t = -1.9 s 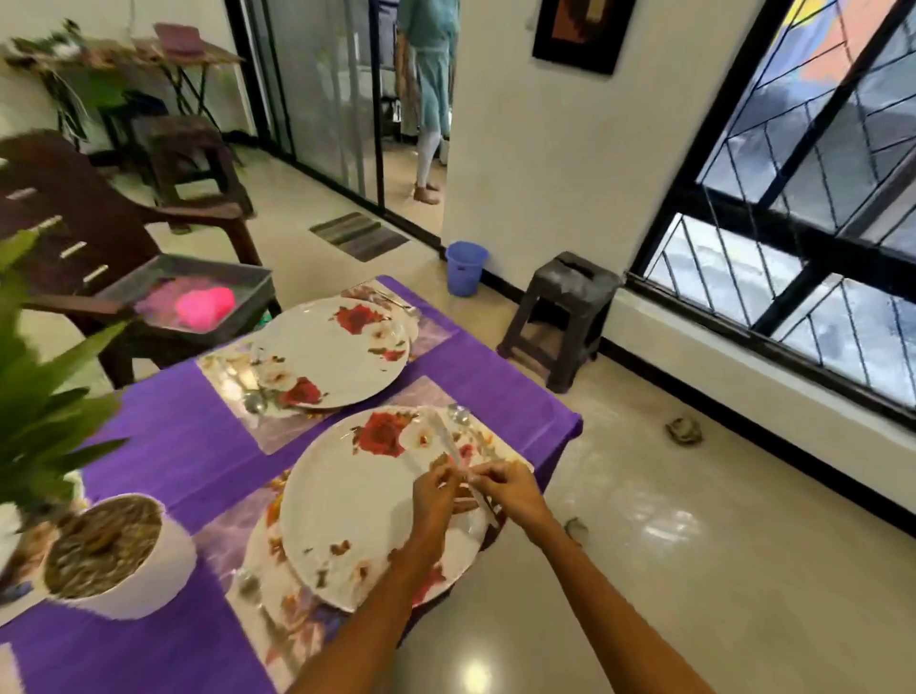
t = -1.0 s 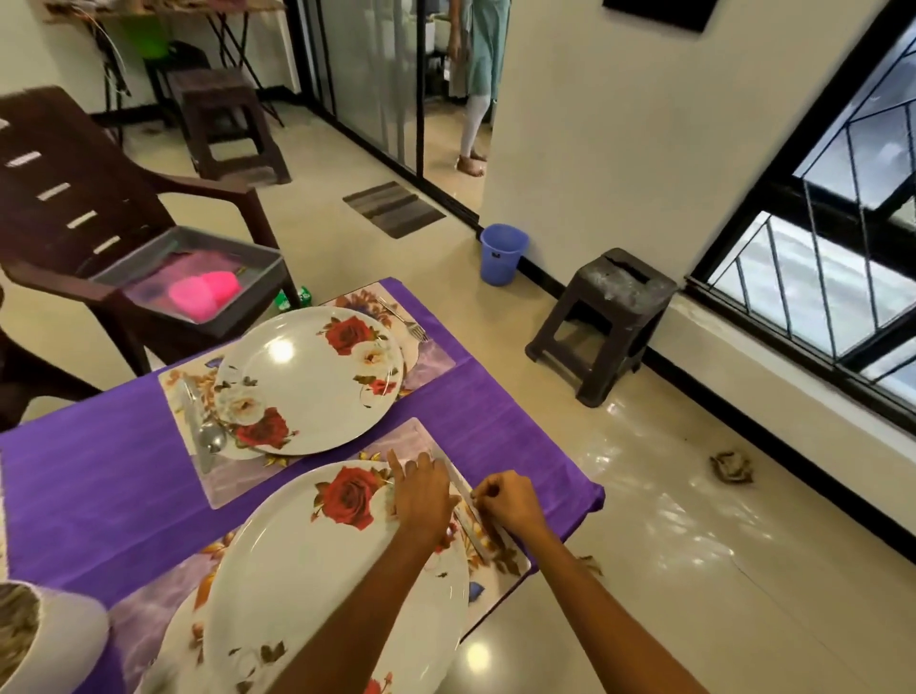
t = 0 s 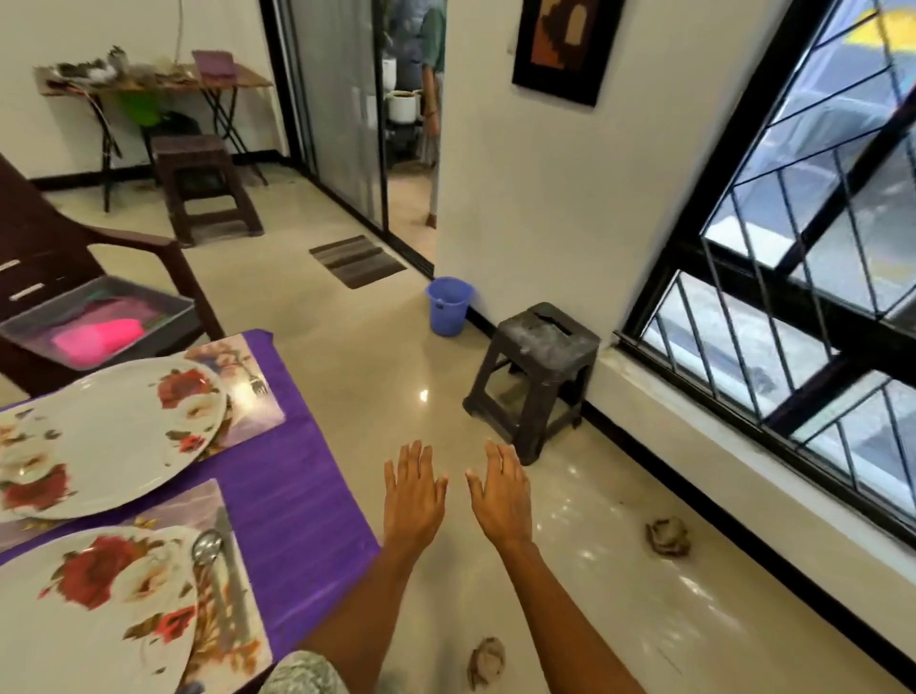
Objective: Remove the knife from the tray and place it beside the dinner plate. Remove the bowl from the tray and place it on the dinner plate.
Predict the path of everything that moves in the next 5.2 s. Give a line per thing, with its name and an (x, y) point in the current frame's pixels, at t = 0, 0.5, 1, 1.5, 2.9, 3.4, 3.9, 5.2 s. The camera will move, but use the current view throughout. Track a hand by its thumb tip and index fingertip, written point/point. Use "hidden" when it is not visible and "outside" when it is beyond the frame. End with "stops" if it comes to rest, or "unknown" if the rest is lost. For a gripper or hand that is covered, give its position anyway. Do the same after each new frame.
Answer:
pink plastic bowl: (117, 335) (117, 335) (117, 335) (117, 335) (116, 333) (124, 301) (104, 257) (122, 391)
left hand: (445, 471)/(423, 443) (437, 393)/(417, 384) (386, 308)/(368, 311) (323, 256)/(300, 259) (131, 321)/(114, 342) (112, 307)/(117, 315) (99, 272)/(97, 272) (157, 385)/(142, 402)
right hand: (471, 467)/(491, 439) (449, 373)/(458, 356) (397, 298)/(402, 290) (329, 255)/(321, 246) (134, 337)/(131, 340) (138, 299)/(138, 309) (111, 251)/(108, 249) outside

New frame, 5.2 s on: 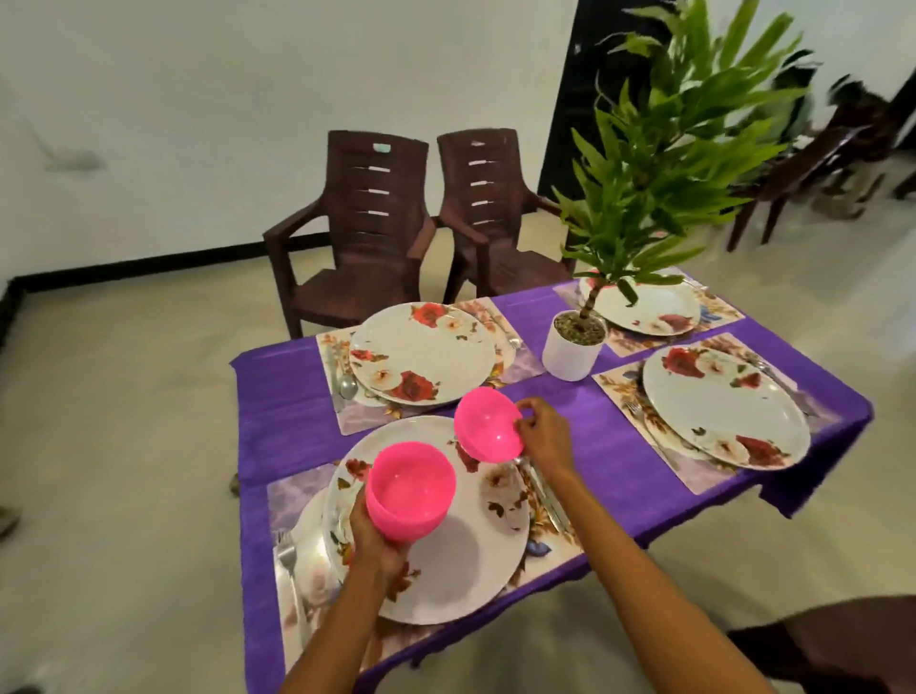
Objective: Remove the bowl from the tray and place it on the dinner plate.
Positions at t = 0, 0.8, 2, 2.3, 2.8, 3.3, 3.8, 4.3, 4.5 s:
pink plastic bowl: (488, 425) (452, 452) stops
pink plastic bowl: hidden hidden (741, 344) (719, 360) stops
pink plastic bowl: (411, 489) (451, 411) (702, 346) (693, 324) (743, 301) (819, 278) (842, 262) (796, 228) (783, 211)
left hand: (372, 484)/(389, 476) (417, 407)/(434, 402) (674, 335)/(673, 342) (664, 319)/(668, 318) (733, 298)/(726, 298) (790, 278)/(796, 275) (851, 242)/(800, 255) (810, 240)/(764, 219) (805, 210)/(745, 208)
right hand: (519, 427)/(516, 413) (511, 382)/(504, 392) (766, 338)/(762, 336) (738, 348)/(734, 349) (767, 309)/(756, 319) (842, 263)/(827, 262) (840, 259)/(824, 261) (791, 219)/(775, 230) (769, 205)/(754, 216)

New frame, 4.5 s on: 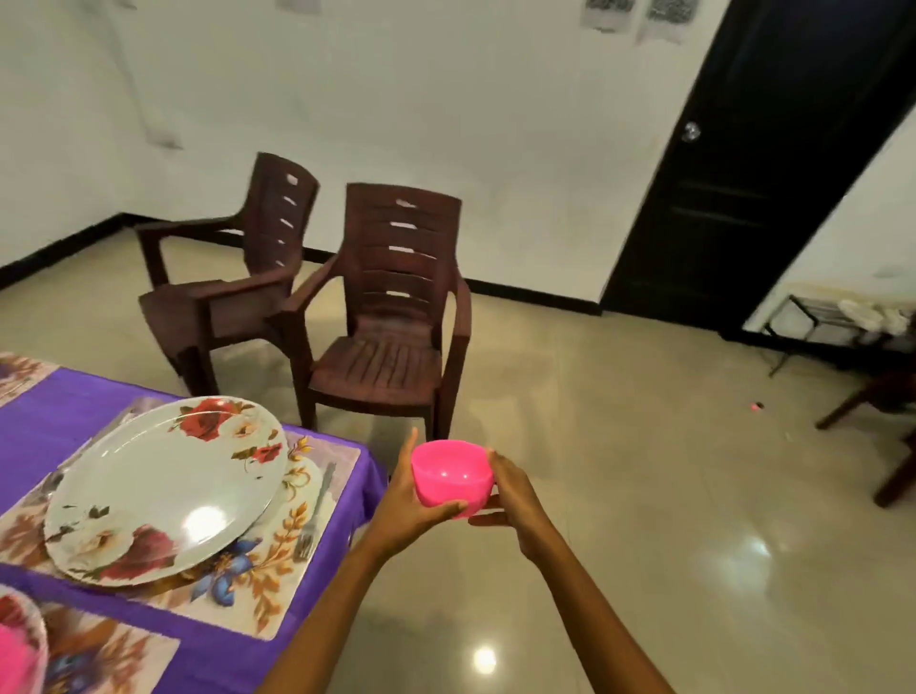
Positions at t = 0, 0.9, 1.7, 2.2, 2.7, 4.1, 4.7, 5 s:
pink plastic bowl: hidden hidden hidden hidden outside (88, 534) (105, 557) (105, 557)
pink plastic bowl: (451, 477) (370, 272) (231, 240) (86, 262) (8, 326) (116, 389) outside outside
left hand: (472, 503)/(416, 426) (392, 275)/(334, 258) (258, 235)/(184, 240) (122, 255)/(35, 257) (43, 319)/outside (124, 382)/(98, 428) outside outside
right hand: (489, 448)/(476, 453) (387, 255)/(379, 262) (232, 229)/(227, 239) (86, 264)/(83, 269) outside (63, 479)/(38, 511) outside outside

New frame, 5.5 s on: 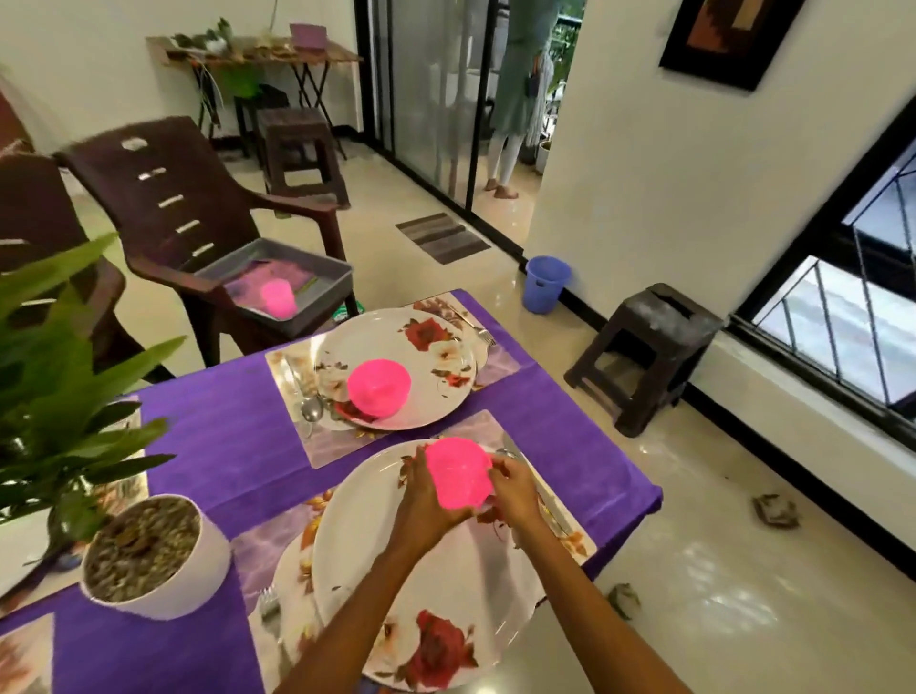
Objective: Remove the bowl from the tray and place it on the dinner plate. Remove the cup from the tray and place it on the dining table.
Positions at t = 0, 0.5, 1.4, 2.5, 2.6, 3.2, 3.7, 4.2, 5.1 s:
stack of pink cups: (278, 299) (278, 299) (278, 299) (278, 299) (278, 299) (278, 299) (278, 299) (276, 299) (252, 220)
left hand: (486, 512)/(430, 445) (477, 458)/(430, 429) (732, 365)/(692, 374) (520, 229)/(496, 227) (499, 225)/(477, 222) (379, 231)/(365, 242) (306, 284)/(286, 299) (293, 295)/(271, 312) (252, 208)/(235, 237)
right hand: (490, 468)/(476, 459) (511, 448)/(503, 444) (743, 377)/(736, 372) (528, 220)/(522, 214) (505, 221)/(497, 213) (387, 216)/(377, 218) (310, 263)/(295, 264) (285, 295)/(270, 303) (242, 195)/(220, 240)

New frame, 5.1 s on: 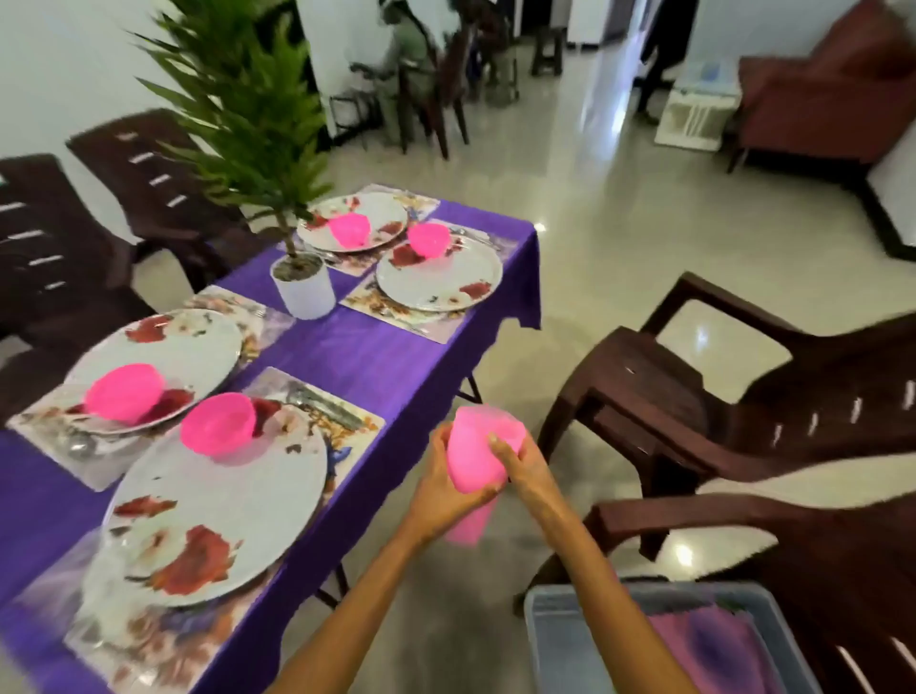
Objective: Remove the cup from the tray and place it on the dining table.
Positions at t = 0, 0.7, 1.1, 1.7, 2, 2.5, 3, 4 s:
translucent pink cup: hidden hidden hidden (259, 299) (237, 257) (248, 368) (251, 365) (257, 390)
stack of pink cups: (478, 465) (286, 388) (278, 353) (297, 358) (252, 346) (216, 344) (222, 344) (416, 224)
left hand: (505, 485)/(461, 424) (304, 377)/(267, 351) (278, 315)/(241, 322) (285, 316)/(255, 321) (248, 320)/(193, 314) (230, 322)/(153, 343) (238, 319)/(158, 335) (433, 208)/(389, 203)
right hand: (479, 439)/(489, 423) (269, 333)/(291, 334) (259, 318)/(254, 316) (245, 231)/(236, 260) (232, 205)/(239, 218) (239, 353)/(234, 333) (238, 356)/(234, 332) (410, 215)/(399, 198)

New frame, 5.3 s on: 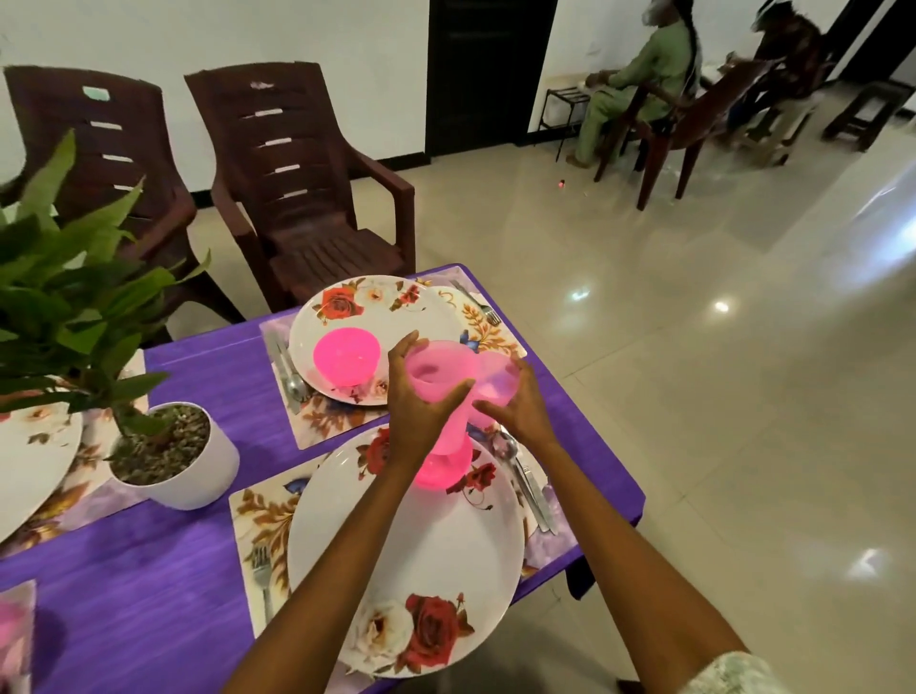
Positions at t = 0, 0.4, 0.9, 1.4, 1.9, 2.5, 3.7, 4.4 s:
stack of pink cups: (442, 389) (435, 380) (490, 352) (609, 315) (619, 284) (566, 242) (387, 149) (267, 168)
left hand: (477, 378)/(417, 330) (466, 369)/(410, 320) (523, 339)/(471, 290) (648, 310)/(590, 268) (652, 279)/(582, 247) (586, 234)/(532, 205) (402, 134)/(346, 132) (268, 143)/(237, 173)
right hand: (473, 404)/(511, 359) (468, 414)/(503, 363) (515, 386)/(541, 354) (631, 285)/(604, 287) (618, 288)/(607, 263) (571, 233)/(551, 224) (386, 154)/(366, 140) (272, 168)/(237, 163)

